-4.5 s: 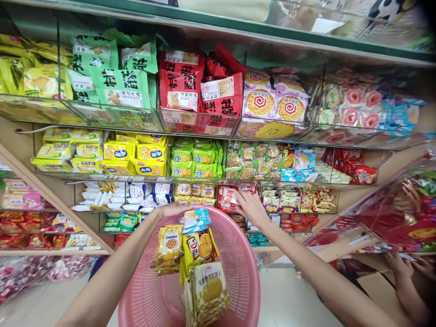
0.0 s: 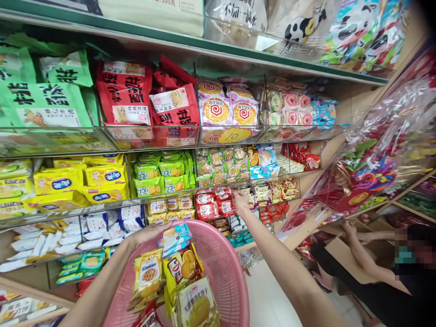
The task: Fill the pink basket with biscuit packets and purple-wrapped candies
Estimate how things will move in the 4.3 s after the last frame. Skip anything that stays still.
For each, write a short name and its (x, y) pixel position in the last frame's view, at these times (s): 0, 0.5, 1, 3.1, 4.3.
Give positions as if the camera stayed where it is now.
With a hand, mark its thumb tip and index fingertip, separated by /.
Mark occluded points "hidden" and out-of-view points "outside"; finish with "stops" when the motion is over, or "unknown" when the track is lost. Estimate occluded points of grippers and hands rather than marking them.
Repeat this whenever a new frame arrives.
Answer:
pink plastic basket: (178, 283) (178, 289) hidden (194, 268) (188, 280)
red and white biscuit packet: hidden (244, 199) (241, 214) hidden (157, 314)

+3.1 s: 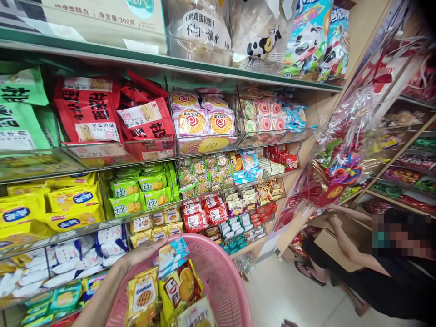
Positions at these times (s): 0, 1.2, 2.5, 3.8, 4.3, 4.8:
pink plastic basket: (183, 291) (176, 307) (167, 313) (172, 307) (174, 303) (174, 301)
red and white biscuit packet: hidden (213, 204) (212, 209) outside hidden hidden
left hand: (167, 239)/(168, 246) (163, 240)/(166, 250) (158, 243)/(162, 250) (163, 242)/(164, 250) stops

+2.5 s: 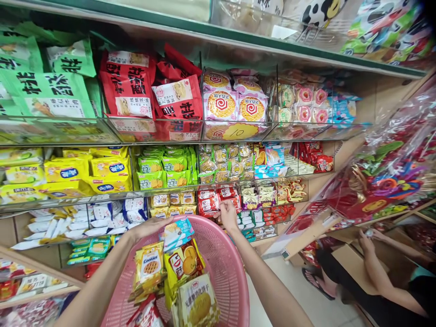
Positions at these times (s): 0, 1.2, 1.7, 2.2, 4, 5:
pink plastic basket: (177, 277) (182, 274) (184, 271) (184, 269) (182, 267) (179, 274)
red and white biscuit packet: (227, 197) (142, 320) hidden hidden hidden hidden
right hand: (221, 202)/(220, 204) (149, 321)/(153, 317) (150, 317)/(150, 319) (150, 326)/(148, 317) (217, 187)/(218, 190) (229, 200)/(231, 203)

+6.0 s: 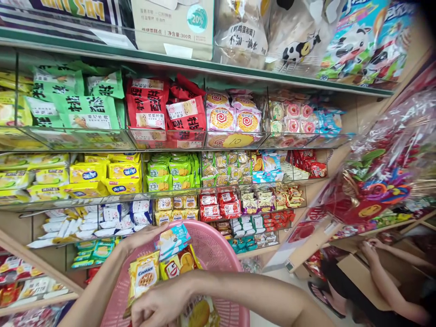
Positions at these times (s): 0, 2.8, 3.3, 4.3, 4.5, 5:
pink plastic basket: (178, 272) hidden (200, 279) (197, 255) (194, 256) (192, 259)

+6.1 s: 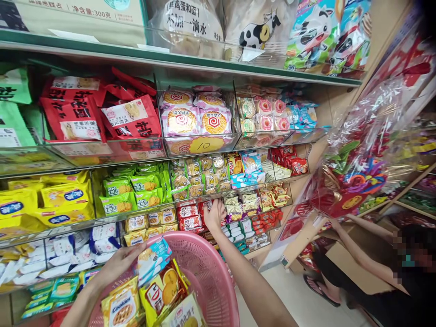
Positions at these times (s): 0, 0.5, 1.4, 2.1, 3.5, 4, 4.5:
pink plastic basket: (167, 289) (167, 288) (162, 292) (162, 293) (159, 297) (160, 299) (157, 291)
left hand: (147, 245)/(152, 249) (145, 247)/(151, 250) (140, 249)/(142, 251) (140, 249)/(143, 252) (138, 253)/(135, 266) (139, 249)/(139, 260) (136, 249)/(137, 261)
right hand: (208, 205)/(213, 199) (201, 209)/(203, 201) (185, 208)/(191, 203) (193, 210)/(194, 203) (185, 212)/(191, 208) (183, 223)/(183, 208) (192, 218)/(187, 210)

